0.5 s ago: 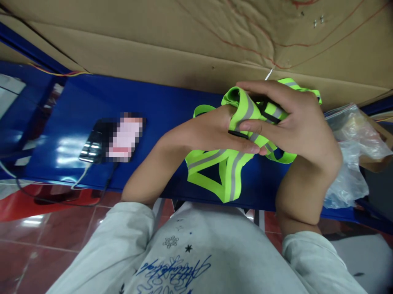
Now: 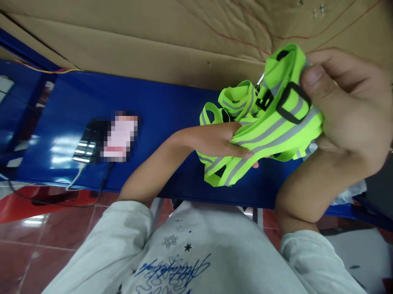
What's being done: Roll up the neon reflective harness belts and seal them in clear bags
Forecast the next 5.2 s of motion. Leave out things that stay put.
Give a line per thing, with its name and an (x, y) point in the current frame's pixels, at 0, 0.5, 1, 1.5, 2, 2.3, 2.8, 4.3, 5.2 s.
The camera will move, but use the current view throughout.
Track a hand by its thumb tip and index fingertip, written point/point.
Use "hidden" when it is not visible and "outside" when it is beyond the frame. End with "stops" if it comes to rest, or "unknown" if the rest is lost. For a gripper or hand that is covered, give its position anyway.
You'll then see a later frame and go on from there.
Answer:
neon reflective harness belt: (276, 118) (271, 103) (240, 109) (254, 102) (241, 115) (231, 102) (242, 92) (288, 70) (272, 73)
left hand: (254, 167)/(259, 164) (266, 154)/(266, 153) (260, 133)/(256, 138) (256, 155)/(263, 153) (239, 153)/(246, 155) (244, 131)/(243, 130) (250, 139)/(259, 131) (260, 137)/(268, 128) (271, 146)/(282, 138)
right hand: (302, 69)/(290, 75) (284, 80)/(280, 55) (258, 81)/(233, 76) (267, 74)/(263, 64) (251, 81)/(244, 83) (219, 122)/(215, 84) (237, 98)/(238, 57) (270, 88)/outside (253, 99)/(274, 17)

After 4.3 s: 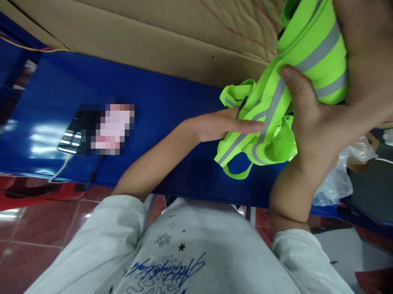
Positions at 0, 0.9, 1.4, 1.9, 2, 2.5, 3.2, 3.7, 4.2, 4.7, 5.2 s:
neon reflective harness belt: (301, 69) (285, 71) (276, 96) (257, 99) (245, 98) (249, 96) (259, 106) (300, 88) (258, 95) (268, 85) (284, 66)
left hand: (265, 136)/(271, 127) (276, 146)/(286, 139) (262, 160)/(265, 149) (253, 155)/(256, 150) (250, 150)/(258, 141) (250, 138)/(259, 129) (263, 148)/(261, 137) (276, 153)/(270, 148) (259, 142)/(255, 143) (259, 142)/(262, 139) (263, 103)/(247, 73)
right hand: (281, 87)/outside (262, 96)/(297, 10) (276, 92)/(283, 109) (279, 78)/(272, 73) (255, 102)/(247, 69) (232, 127)/(234, 69) (242, 144)/(246, 76) (325, 63)/(320, 21) (285, 67)/(270, 41) (249, 108)/(256, 51) (312, 57)/(285, 44)

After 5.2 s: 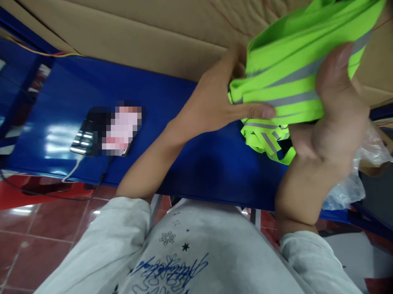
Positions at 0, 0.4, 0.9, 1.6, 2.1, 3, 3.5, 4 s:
neon reflective harness belt: (298, 69) (311, 44) (293, 53) (286, 60) (299, 54) (274, 50) (270, 83) (269, 73)
clear zip bag: (372, 143) (372, 143) (372, 143) (372, 143) (372, 143) (372, 143) outside hidden
left hand: (274, 106)/(257, 76) (271, 84)/(275, 34) (229, 52)/(237, 8) (233, 54)/(288, 7) (238, 45)/(265, 33) (248, 45)/(274, 45) (252, 103)/(273, 50) (243, 112)/(275, 29)
right hand: (332, 61)/(300, 46) (314, 73)/outside (316, 77)/(361, 16) (268, 73)/(307, 33) (285, 76)/(305, 19) unknown

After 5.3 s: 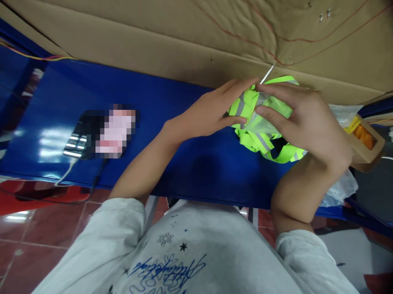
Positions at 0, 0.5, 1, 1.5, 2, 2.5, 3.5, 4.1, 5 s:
neon reflective harness belt: (252, 104) (251, 103) (251, 80) (256, 89) (249, 90) (240, 51) (248, 61) (250, 61) (235, 46)
clear zip bag: (279, 110) (290, 105) (328, 57) (340, 59) (332, 53) outside outside outside outside
left hand: (252, 130)/(262, 88) (256, 126)/(264, 86) (260, 106)/(270, 51) (260, 112)/(265, 80) (244, 110)/(264, 64) (243, 64)/(226, 49) (234, 69)/(232, 57) (249, 63)/(245, 47) (249, 30)/outside
right hand: (256, 111)/(251, 91) (267, 104)/(265, 76) (263, 98)/(263, 82) (280, 73)/(275, 84) (264, 83)/(253, 87) (270, 69)/(276, 64) (231, 86)/(234, 64) (245, 84)/(277, 58) (250, 83)/(267, 23)

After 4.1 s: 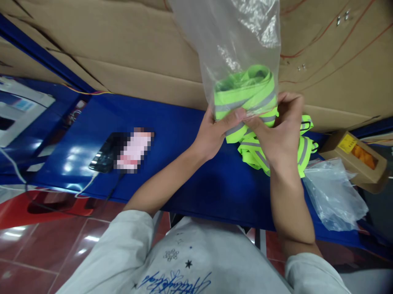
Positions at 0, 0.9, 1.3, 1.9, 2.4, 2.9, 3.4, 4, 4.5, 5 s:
neon reflective harness belt: (246, 102) (234, 97) (249, 98) (244, 108) (225, 91) (217, 86) (234, 132) (237, 146) (248, 139) (247, 136)
clear zip bag: (239, 51) (205, 44) (226, 73) (214, 80) (196, 72) (212, 81) (243, 127) (246, 134) (258, 127) (253, 122)
left hand: (244, 107)/(242, 93) (242, 94)/(243, 70) (267, 115)/(262, 80) (261, 121)/(258, 102) (241, 105)/(237, 76) (264, 123)/(258, 116) (296, 225)/(295, 190) (257, 143)/(260, 129) (242, 106)/(266, 105) (224, 90)/(242, 95)
right hand: (243, 116)/(266, 99) (246, 118)/(254, 85) (265, 102)/(294, 104) (264, 109)/(278, 111) (233, 118)/(252, 113) (238, 120)/(245, 112) (270, 118)/(264, 104) (271, 142)/(271, 127) (291, 138)/(308, 116) (293, 127)/(297, 124)

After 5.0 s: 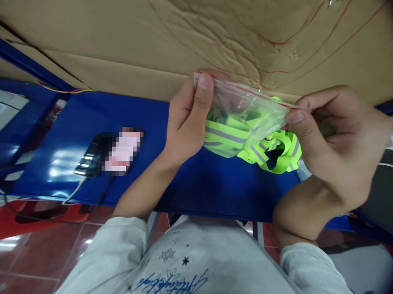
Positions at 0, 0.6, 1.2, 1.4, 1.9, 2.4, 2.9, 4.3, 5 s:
neon reflective harness belt: (236, 131) (238, 136) (242, 139) (243, 144) (244, 147) (241, 144) (236, 146) (236, 142) (234, 143)
clear zip bag: (243, 114) (245, 123) (246, 129) (247, 132) (248, 137) (243, 137) (238, 139) (237, 135) (235, 137)
left hand: (206, 78)/(228, 85) (223, 82)/(251, 96) (233, 98)/(260, 106) (240, 109)/(263, 109) (248, 114)/(270, 113) (252, 121)/(250, 120) (245, 124)/(244, 125) (241, 118)/(241, 119) (244, 126)/(243, 123)
right hand: (285, 119)/(289, 115) (282, 128)/(284, 126) (271, 130)/(275, 128) (265, 133)/(269, 131) (258, 131)/(262, 130) (255, 131)/(258, 126) (248, 130)/(250, 130) (243, 128)/(243, 124) (247, 128)/(248, 128)

